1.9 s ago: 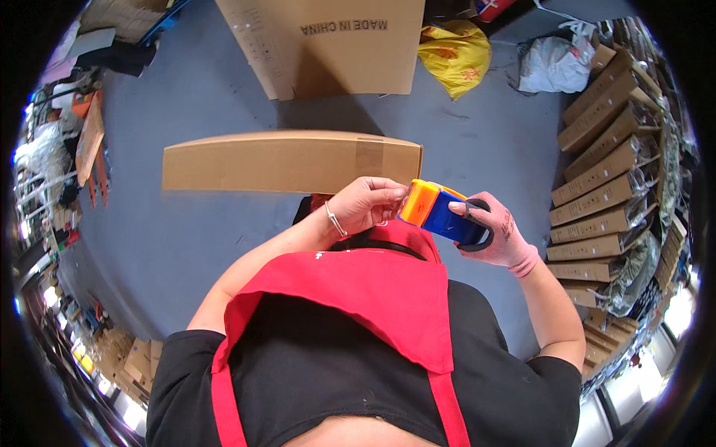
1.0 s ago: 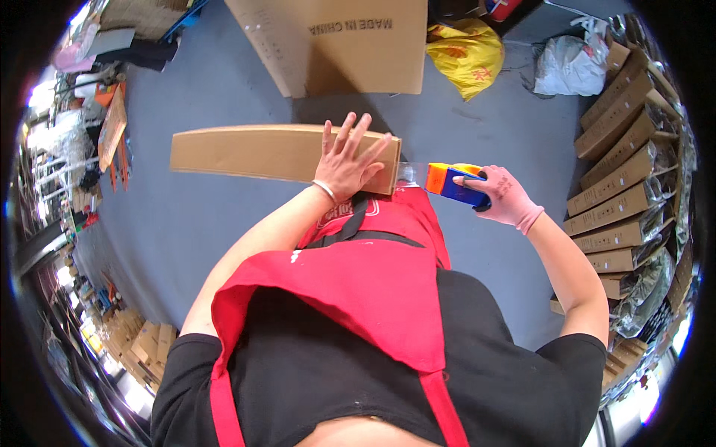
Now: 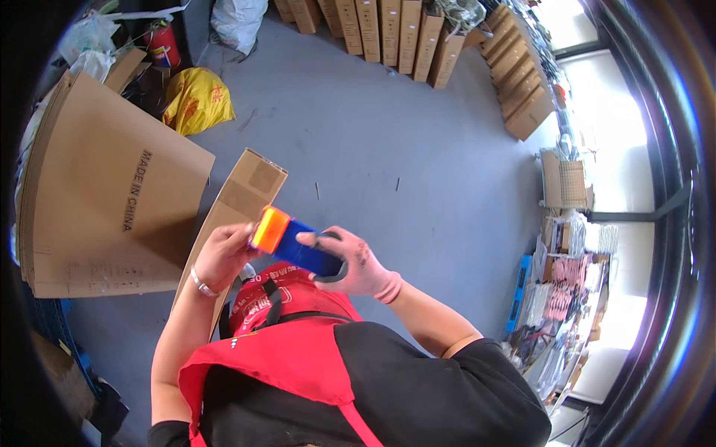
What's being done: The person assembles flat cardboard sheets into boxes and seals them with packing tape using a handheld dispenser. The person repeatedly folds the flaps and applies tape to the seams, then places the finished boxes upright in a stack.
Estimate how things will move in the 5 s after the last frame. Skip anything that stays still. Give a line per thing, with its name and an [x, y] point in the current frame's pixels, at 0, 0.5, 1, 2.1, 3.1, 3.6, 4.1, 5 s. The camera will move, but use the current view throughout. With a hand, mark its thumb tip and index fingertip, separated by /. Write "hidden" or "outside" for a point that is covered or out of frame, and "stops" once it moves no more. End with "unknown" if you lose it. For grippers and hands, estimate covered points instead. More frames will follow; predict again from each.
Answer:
blue and orange tape dispenser: [295, 244] [263, 288] [255, 298] [278, 321] [278, 326] [242, 310] [224, 370] [209, 337]
long narrow cardboard box: [224, 229] [224, 229] [224, 263] [209, 267] [221, 262] [212, 282] [183, 292] [180, 271]
left hand: [248, 222]/[266, 229] [158, 248]/[176, 258] [194, 254]/[189, 254] [210, 305]/[176, 269] [222, 230]/[208, 238] [199, 241]/[199, 250] [151, 307]/[158, 309] [180, 327]/[155, 288]
right hand: [316, 280]/[302, 237] [285, 321]/[265, 288] [268, 328]/[256, 297] [296, 342]/[277, 310] [289, 337]/[286, 301] [257, 332]/[254, 286] [236, 393]/[223, 368] [222, 360]/[209, 332]

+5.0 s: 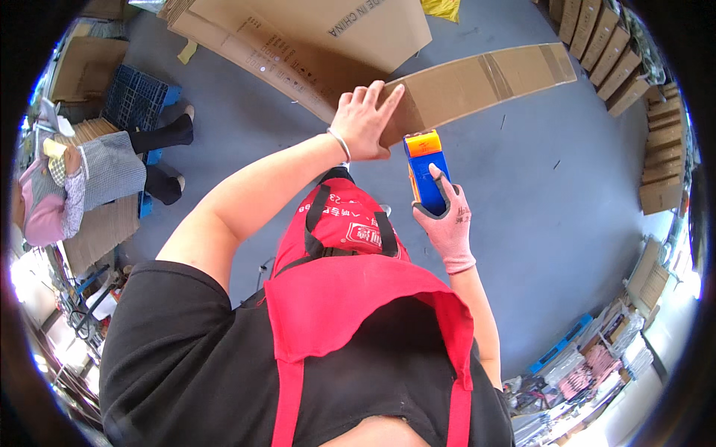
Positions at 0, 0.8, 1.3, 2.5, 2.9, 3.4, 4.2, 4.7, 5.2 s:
blue and orange tape dispenser: [427, 174] [449, 223] [350, 152] [362, 130] [433, 83] [570, 63] [609, 81] [534, 32] [523, 92]
long narrow cardboard box: [475, 86] [459, 133] [380, 111] [392, 120] [442, 114] [489, 134] [548, 52] outside outside
left hand: [383, 148]/[400, 87] [385, 188]/[403, 129] [298, 156]/[314, 156] [324, 122]/[316, 124] [353, 121]/[314, 107] [465, 103]/[440, 70] [600, 64]/[577, 30] outside [343, 13]/[325, 19]
right hand: [418, 209]/[435, 168] [469, 256]/[455, 211] [399, 164]/[342, 143] [398, 140]/[349, 117] [427, 90]/[413, 73] [592, 63]/[577, 52] [621, 95]/[608, 76] [551, 33]/[537, 27] [535, 90]/[526, 86]

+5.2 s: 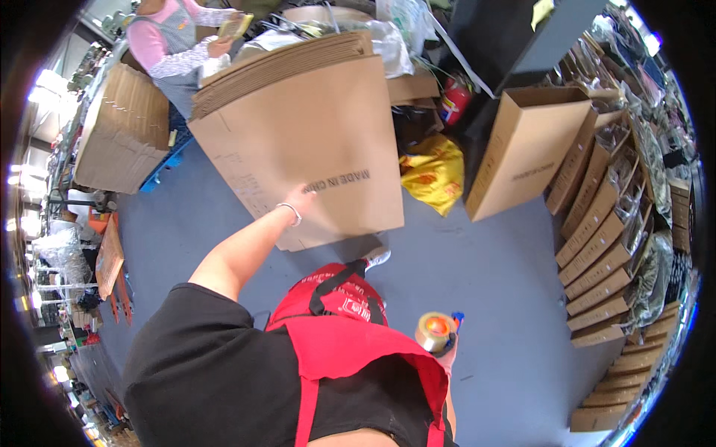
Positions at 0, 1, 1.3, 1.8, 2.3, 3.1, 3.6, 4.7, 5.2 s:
blue and orange tape dispenser: [439, 330] [529, 216] [457, 385] [472, 326] [439, 307] [456, 373] [458, 395] [414, 377] [363, 378]
long narrow cardboard box: [308, 156] [313, 147] [304, 167] [310, 328] [292, 329] [281, 372] [331, 399] [347, 388] [302, 384]
left hand: [317, 196]/[308, 188] [265, 122]/[263, 96] [269, 145]/[265, 146] [237, 336]/[235, 334] [217, 330]/[186, 331] [183, 321]/[189, 312] [268, 395]/[265, 360] [301, 374]/[298, 353] [294, 374]/[295, 354]
right hand: [451, 334]/[449, 324] [534, 191]/[544, 197] [474, 378]/[468, 373] [446, 351]/[455, 333] [443, 354]/[437, 320] [455, 386]/[465, 380] [429, 404]/[449, 401] [384, 404]/[412, 377] [359, 401]/[354, 389]

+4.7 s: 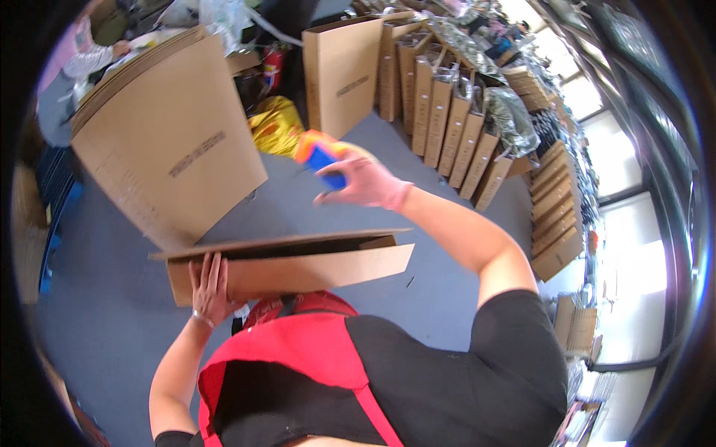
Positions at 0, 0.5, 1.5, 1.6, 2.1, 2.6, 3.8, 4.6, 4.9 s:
blue and orange tape dispenser: [324, 160] [291, 226] [326, 205] [297, 201] [294, 204] [315, 247] stops
long narrow cardboard box: [289, 266] [241, 285] [239, 265] [226, 281] [231, 280] [236, 250] [218, 253] [234, 262] [249, 268]
left hand: [242, 303]/[223, 259] [235, 304]/[222, 272] [204, 329]/[206, 288] [201, 348]/[196, 308] [272, 278]/[262, 233] [261, 268]/[265, 232] [285, 219]/[289, 226] [250, 200]/[245, 208] [263, 203]/[248, 208]
right hand: [321, 206]/[327, 178] [307, 267]/[293, 252] [350, 210]/[344, 189] [323, 201]/[314, 184] [316, 201]/[312, 189] [337, 249]/[320, 241] [321, 283]/[319, 245] [324, 276]/[312, 246] [326, 278]/[313, 249]

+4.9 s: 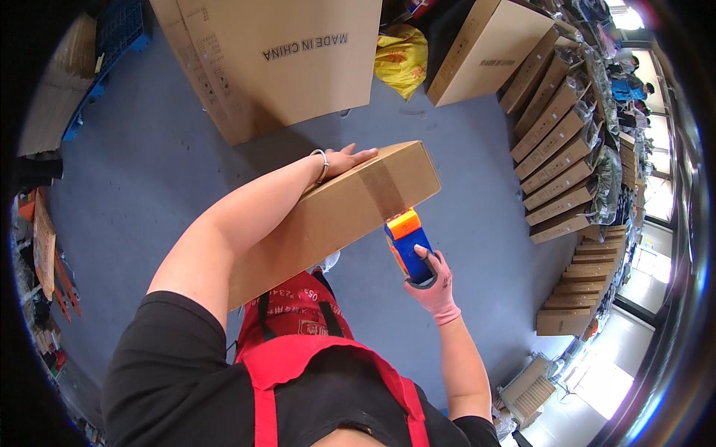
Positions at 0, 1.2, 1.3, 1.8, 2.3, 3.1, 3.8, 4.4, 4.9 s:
blue and orange tape dispenser: [409, 246] [390, 238] [418, 242] [470, 201] [451, 165] [459, 172] [349, 292] [314, 307] [308, 298]
long narrow cardboard box: [319, 218] [293, 229] [289, 228] [306, 227] [311, 229] [312, 203] [296, 226] [292, 241] [279, 231]
left hand: [372, 154]/[344, 143] [348, 227]/[376, 183] [358, 227]/[371, 182] [417, 191]/[423, 192] [393, 188]/[353, 176] [417, 225]/[391, 204] [317, 249]/[319, 254] [290, 202]/[270, 172] [252, 270]/[266, 221]
right hand: [408, 280]/[415, 247] [385, 242]/[391, 216] [418, 253]/[421, 222] [501, 220]/[478, 198] [483, 171]/[455, 164] [471, 181]/[457, 169] [353, 333]/[355, 303] [307, 336]/[316, 308] [306, 329]/[315, 301]

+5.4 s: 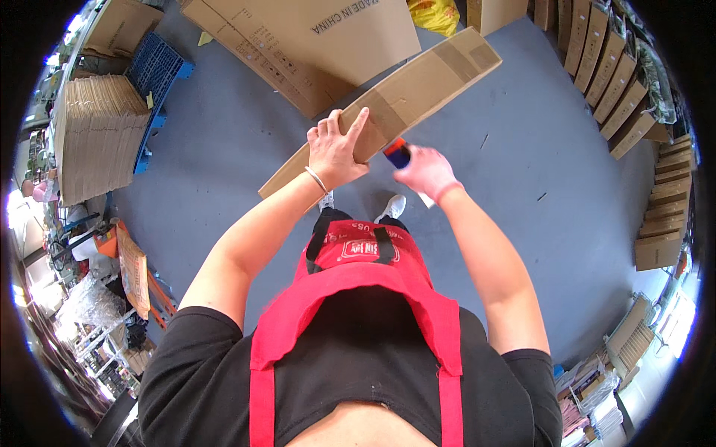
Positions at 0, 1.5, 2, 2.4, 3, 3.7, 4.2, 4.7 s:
blue and orange tape dispenser: [402, 159] [370, 254] [358, 240] [322, 178] [268, 194] [272, 190] [285, 156] [294, 66]
long narrow cardboard box: [383, 112] [370, 126] [374, 147] [335, 151] [335, 151] [282, 174] [317, 159] [346, 155]
left hand: [365, 163]/[366, 108] [318, 205]/[304, 137] [329, 166]/[325, 153] [280, 160]/[302, 162] [237, 208]/[243, 205] [252, 182]/[262, 169] [268, 149]/[262, 154] [315, 159]/[278, 148]
right hand: [399, 173]/[407, 157] [365, 281]/[369, 245] [367, 259]/[359, 226] [357, 201]/[316, 171] [300, 200]/[259, 190] [303, 194]/[262, 184] [299, 160]/[291, 142] [292, 50]/[289, 39]

